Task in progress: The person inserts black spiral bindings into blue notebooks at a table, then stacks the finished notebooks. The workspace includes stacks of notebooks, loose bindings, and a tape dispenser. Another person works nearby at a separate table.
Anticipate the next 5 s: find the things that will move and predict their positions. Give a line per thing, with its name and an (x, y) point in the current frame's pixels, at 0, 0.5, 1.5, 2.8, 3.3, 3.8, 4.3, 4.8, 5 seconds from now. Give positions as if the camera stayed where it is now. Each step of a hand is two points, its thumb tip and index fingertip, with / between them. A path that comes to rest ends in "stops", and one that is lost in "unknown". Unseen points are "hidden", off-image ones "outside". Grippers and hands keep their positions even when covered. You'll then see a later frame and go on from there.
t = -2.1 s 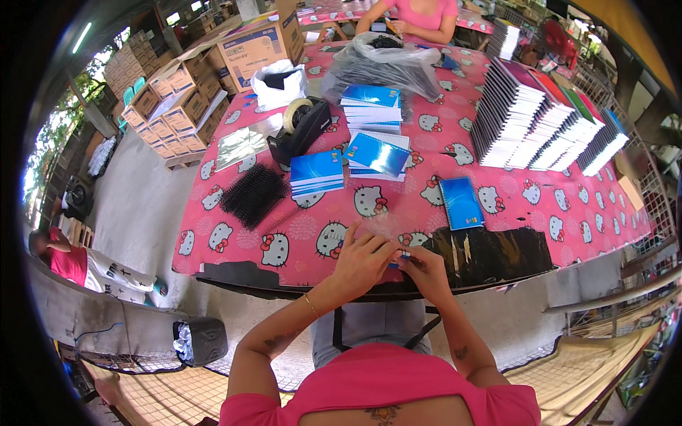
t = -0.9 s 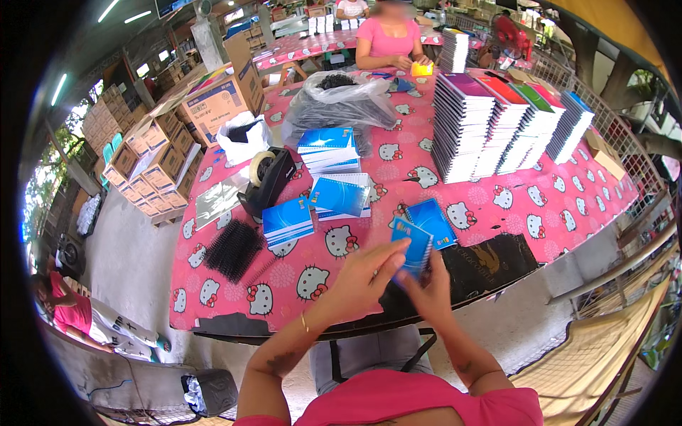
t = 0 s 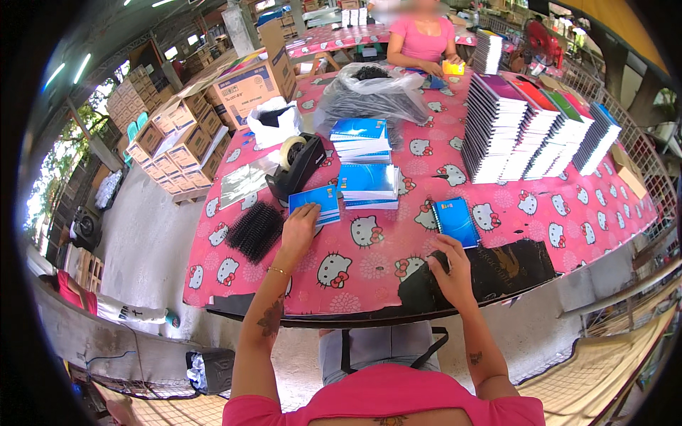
blue notebook: (313, 200) (310, 202) (385, 265) (392, 271) (397, 269) (391, 266) (384, 263) (389, 272) (394, 270)
black spiral binding: hidden hidden hidden (343, 247) (355, 253) (362, 248) (386, 253) (390, 266) (394, 264)
left hand: (317, 217)/(319, 203) (314, 217)/(315, 206) (302, 245)/(300, 234) (376, 277)/(358, 243) (384, 281)/(368, 243) (396, 289)/(385, 248) (411, 296)/(402, 252) (403, 274)/(405, 257) (405, 271)/(406, 259)
right hand: (432, 262)/(436, 243) (417, 272)/(417, 257) (397, 267)/(394, 254) (399, 269)/(397, 257) (398, 269)/(397, 258) (398, 276)/(392, 261) (397, 272)/(395, 249) (398, 279)/(394, 263) (407, 276)/(406, 259)

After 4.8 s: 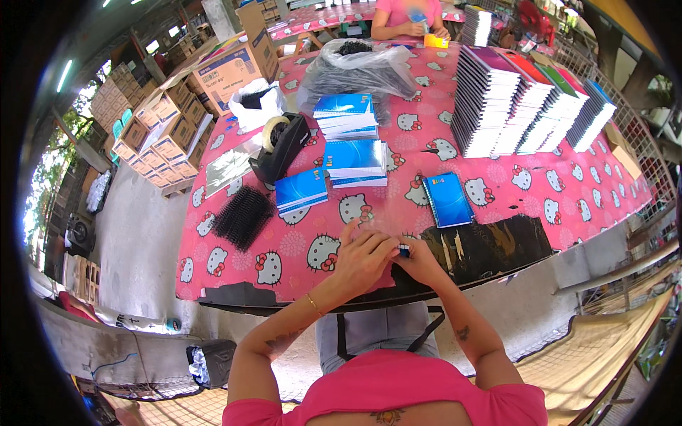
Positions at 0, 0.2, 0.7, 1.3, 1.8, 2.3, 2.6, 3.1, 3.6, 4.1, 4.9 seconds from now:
blue notebook: (379, 252) (384, 251) (392, 255) (448, 197) stops
blue notebook: (300, 187) (300, 187) (300, 187) (299, 189) (383, 242) (381, 242) (381, 245) (380, 244) (382, 252) (390, 251) (392, 255)
black spiral binding: (380, 246) (384, 244) (392, 248) (433, 199) stops
black spiral binding: hidden hidden hidden hidden hidden (318, 238) (329, 238) (334, 240) (347, 238) (355, 229) (361, 231)
left hand: (394, 254)/(395, 236) (396, 251)/(396, 238) (395, 253)/(397, 240) (306, 206)/(307, 193) (280, 222)/(276, 212) (320, 237)/(320, 231) (330, 237)/(331, 225) (342, 241)/(341, 236) (356, 244)/(354, 233) (374, 257)/(366, 236) (383, 249)/(372, 220)
right hand: (389, 259)/(384, 242) (399, 256)/(396, 238) (410, 241)/(411, 236) (432, 236)/(440, 202) (396, 245)/(400, 230) (391, 248)/(387, 235) (392, 251)/(387, 238) (393, 249)/(387, 237) (397, 252)/(393, 243) (400, 252)/(397, 240) (403, 252)/(402, 240)

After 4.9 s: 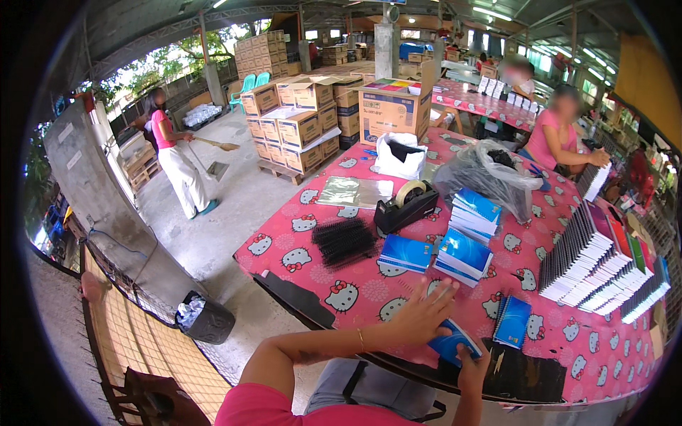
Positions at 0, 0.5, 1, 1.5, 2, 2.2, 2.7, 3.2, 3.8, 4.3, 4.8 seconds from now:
blue notebook: (454, 343) (458, 347) (452, 342) (447, 334) (443, 339) (445, 335) (443, 339) (442, 340) (438, 339) (439, 338) (448, 341)
black spiral binding: (439, 312) (451, 322) (448, 328) (448, 324) (441, 327) (440, 323) (445, 329) (447, 333) (443, 335) (443, 334) (450, 338)
left hand: (447, 335)/(453, 309) (456, 342)/(463, 305) (454, 358)/(466, 319) (450, 360)/(462, 331) (456, 365)/(470, 334) (456, 362)/(469, 330) (457, 356)/(469, 334) (448, 355)/(464, 336) (454, 349)/(462, 338) stops

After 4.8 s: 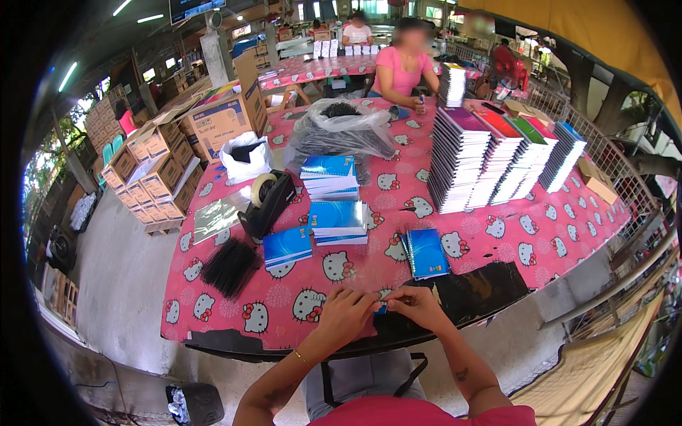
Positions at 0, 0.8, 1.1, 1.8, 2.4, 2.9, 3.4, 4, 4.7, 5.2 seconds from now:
blue notebook: (371, 307) (407, 289) (428, 254) stops
blue notebook: (287, 244) (287, 244) (285, 242) (357, 302) (358, 304) (359, 303) (358, 306) (357, 310) (369, 305) (362, 306)
black spiral binding: (373, 301) (426, 291) (414, 256) stops
black spiral binding: hidden hidden hidden hidden (284, 292) (307, 301) (311, 302) (318, 299) (329, 288) (339, 288)
left hand: (377, 307)/(375, 297) (396, 298)/(397, 285) (292, 259)/(290, 248) (254, 271)/(250, 265) (300, 291)/(300, 285) (317, 306)/(316, 299) (323, 306)/(319, 296) (334, 312)/(329, 300) (361, 320)/(340, 285) (370, 324)/(351, 288)
right hand: (390, 304)/(386, 299) (405, 302)/(421, 276) (441, 258)/(454, 233) (367, 304)/(369, 292) (366, 307)/(361, 297) (366, 306)/(362, 297) (365, 309)/(360, 300) (368, 313)/(363, 302) (368, 307)/(365, 294) (367, 308)/(364, 294)

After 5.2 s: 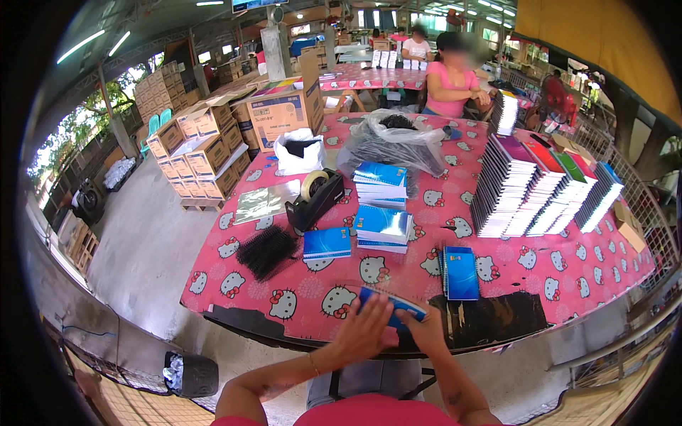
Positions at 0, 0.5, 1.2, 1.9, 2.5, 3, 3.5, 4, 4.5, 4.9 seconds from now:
black spiral binding: (373, 289) (385, 291) (385, 300) (389, 301) (384, 305) (386, 309) stops
left hand: (394, 328)/(384, 290) (397, 343)/(392, 312) (388, 311)/(390, 299) (397, 320)/(393, 299) (396, 315)/(395, 302) (395, 318)/(394, 308) (396, 314)/(394, 304) (391, 314)/(391, 305) (387, 315)/(387, 307) (387, 320)/(391, 309)
right hand: (396, 312)/(395, 299) (394, 312)/(392, 299) (389, 316)/(386, 309) (386, 317)/(384, 307) (392, 318)/(393, 307) (401, 320)/(402, 311) (401, 317)/(402, 308) stops

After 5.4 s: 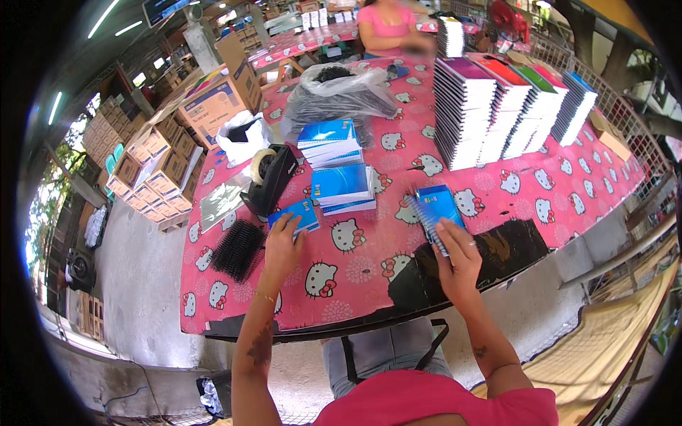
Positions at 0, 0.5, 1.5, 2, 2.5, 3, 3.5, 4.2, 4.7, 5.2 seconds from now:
blue notebook: (439, 224) (439, 207) stops
blue notebook: (293, 218) (293, 223) (366, 277) (365, 276) (364, 275) (365, 276) stops
black spiral binding: (425, 226) (421, 212) stops
left hand: (306, 232)/(303, 221) (304, 239)/(302, 227) (269, 256)/(264, 250) (324, 282)/(321, 271) (322, 271)/(320, 271) (323, 269)/(323, 272) (333, 274)/(334, 268) stops
right hand: (430, 250)/(431, 230) (431, 244)/(430, 216) (380, 280)/(378, 272) (380, 278)/(377, 270) (380, 276)/(377, 267) (380, 280)/(376, 270) (384, 283)/(379, 272) (373, 282)/(369, 270) stops

